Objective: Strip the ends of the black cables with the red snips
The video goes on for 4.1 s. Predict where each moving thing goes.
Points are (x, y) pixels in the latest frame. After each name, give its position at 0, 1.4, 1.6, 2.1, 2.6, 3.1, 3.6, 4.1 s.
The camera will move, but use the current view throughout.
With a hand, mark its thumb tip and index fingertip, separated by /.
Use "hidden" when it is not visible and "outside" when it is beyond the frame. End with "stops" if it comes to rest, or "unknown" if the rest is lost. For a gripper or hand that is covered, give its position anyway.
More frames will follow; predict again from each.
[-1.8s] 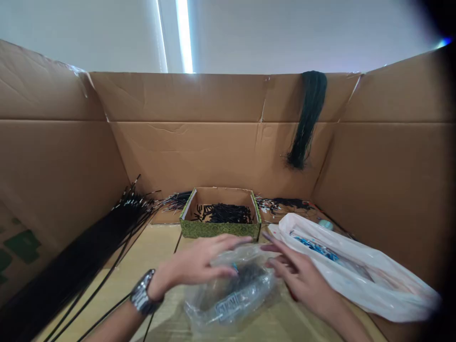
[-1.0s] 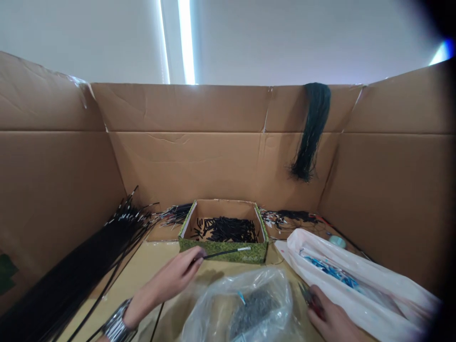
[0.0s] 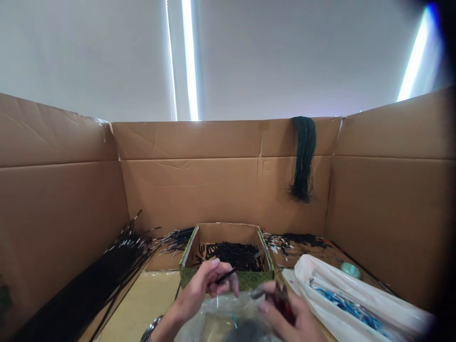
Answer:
black cable: (222, 277) (234, 301) (229, 272) (231, 262) (222, 267) (227, 271) (216, 289) (221, 283)
red snips: hidden (289, 272) (303, 253) (274, 248) (249, 261) (260, 274) (243, 293) (248, 283)
left hand: (221, 257)/(233, 296) (217, 267)/outside (222, 266)/(231, 287) (229, 265)/(237, 267) (220, 260)/(219, 292) (223, 268)/(226, 303) (222, 288)/(214, 311) (229, 287)/(229, 295)

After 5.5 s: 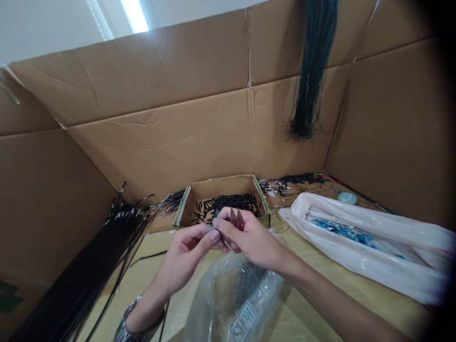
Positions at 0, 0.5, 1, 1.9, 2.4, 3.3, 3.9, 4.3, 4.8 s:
black cable: (212, 229) (208, 226) (214, 229) (207, 231) (204, 235) (210, 234) (199, 229) (187, 234) (191, 221)
red snips: (237, 221) (234, 226) (237, 218) (236, 226) (236, 227) (234, 223) (226, 221) (212, 223) (214, 222)
left hand: (220, 233)/(226, 249) (212, 226)/(214, 244) (217, 232)/(218, 249) (209, 230)/(213, 258) (209, 235)/(209, 257) (212, 234)/(218, 258) (203, 229)/(204, 256) (185, 234)/(187, 261) (190, 223)/(195, 247)
right hand: (213, 219)/(222, 234) (208, 228)/(218, 242) (216, 217)/(229, 231) (210, 223)/(224, 241) (209, 222)/(219, 242) (206, 221)/(221, 238) (198, 218)/(212, 234) (183, 219)/(201, 235) (188, 220)/(201, 234)

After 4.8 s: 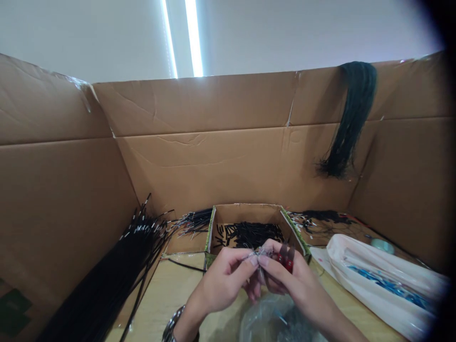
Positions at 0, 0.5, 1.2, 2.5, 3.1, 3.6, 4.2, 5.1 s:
black cable: (256, 254) (258, 260) (256, 263) (261, 264) (289, 306) (280, 326) outside outside
red snips: (286, 259) (289, 258) (288, 260) (307, 262) (365, 329) outside (336, 336) (311, 339)
left hand: (263, 257)/(260, 285) (258, 258)/(253, 290) (258, 264)/(252, 297) (253, 276)/(259, 262) (289, 320)/(283, 339) (284, 333)/outside outside outside
right hand: (259, 253)/(265, 270) (263, 258)/(270, 275) (264, 270)/(268, 276) (280, 262)/(293, 279) (347, 333)/(338, 338) outside (318, 339)/outside (306, 341)/outside

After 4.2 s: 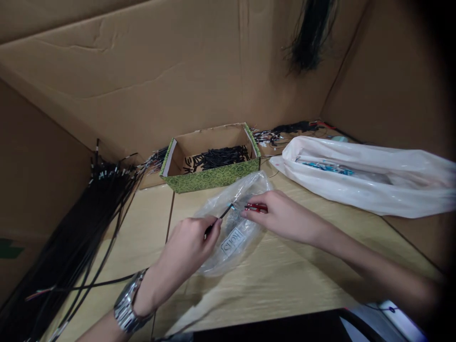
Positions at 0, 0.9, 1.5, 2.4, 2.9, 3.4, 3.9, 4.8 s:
black cable: (217, 221) (224, 226) (224, 224) (214, 216) (220, 219) (221, 219) (220, 213) (223, 210)
red snips: (255, 207) (242, 215) (246, 213) (258, 210) (250, 205) (248, 207) (258, 209) (256, 208)
left hand: (219, 224)/(214, 239) (222, 232)/(217, 249) (222, 230)/(217, 248) (217, 219)/(219, 225) (220, 222)/(220, 227) (221, 222)/(221, 227) (220, 216)/(223, 219) (218, 215)/(220, 223)
right hand: (241, 212)/(254, 224) (237, 217)/(244, 228) (239, 215)/(244, 224) (250, 215)/(255, 225) (242, 208)/(247, 220) (242, 209)/(247, 220) (250, 213)/(249, 217) (247, 213)/(249, 221)

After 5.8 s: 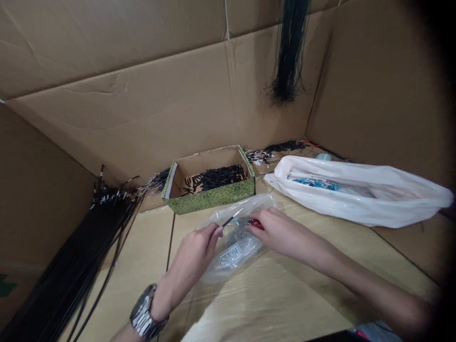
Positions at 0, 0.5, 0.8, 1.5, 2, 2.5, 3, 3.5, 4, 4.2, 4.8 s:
black cable: (223, 226) (221, 224) (219, 220) (229, 234) (220, 226) (224, 227) (227, 226) (228, 231) (229, 238) stops
red snips: (254, 223) (264, 202) (256, 205) (252, 212) (261, 230) (246, 222) (245, 225) (261, 232) (255, 231) (251, 228) (247, 228)
left hand: (221, 230)/(222, 239) (220, 228)/(226, 240) (222, 227)/(226, 236) (226, 236)/(225, 262) (218, 232)/(219, 246) (223, 231)/(221, 253) (226, 230)/(224, 252) (228, 236)/(225, 253) (230, 243)/(228, 255) stops
right hand: (247, 225)/(251, 233) (251, 205)/(252, 210) (242, 210)/(242, 211) (234, 227)/(239, 223) (250, 231)/(247, 231) (237, 221)/(232, 222) (245, 224)/(237, 221) (257, 235)/(252, 233) (249, 236)/(252, 241) (246, 236)/(251, 245) (245, 231)/(249, 240)

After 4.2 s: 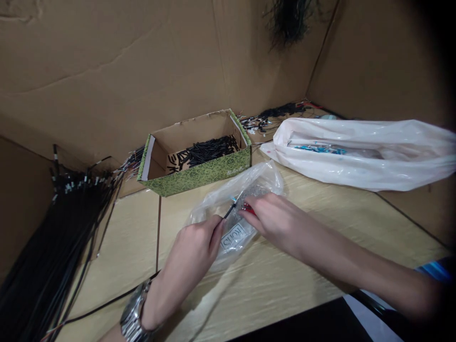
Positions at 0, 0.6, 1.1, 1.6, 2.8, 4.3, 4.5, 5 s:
black cable: (224, 218) (224, 216) (223, 215) (224, 216) (157, 175) (126, 206) (141, 224) (162, 234)
red snips: (247, 207) (242, 207) (239, 205) (238, 205) (221, 125) (194, 164) (204, 147) (218, 214)
left hand: (223, 225)/(221, 236) (220, 226)/(219, 235) (221, 224)/(220, 234) (221, 224)/(221, 234) (166, 183)/(184, 172) (104, 198)/(139, 244) (125, 225)/(154, 255) (150, 239)/(169, 263)
right hand: (243, 217)/(248, 226) (241, 211)/(246, 220) (240, 210)/(243, 221) (245, 217)/(246, 227) (161, 121)/(205, 151) unknown

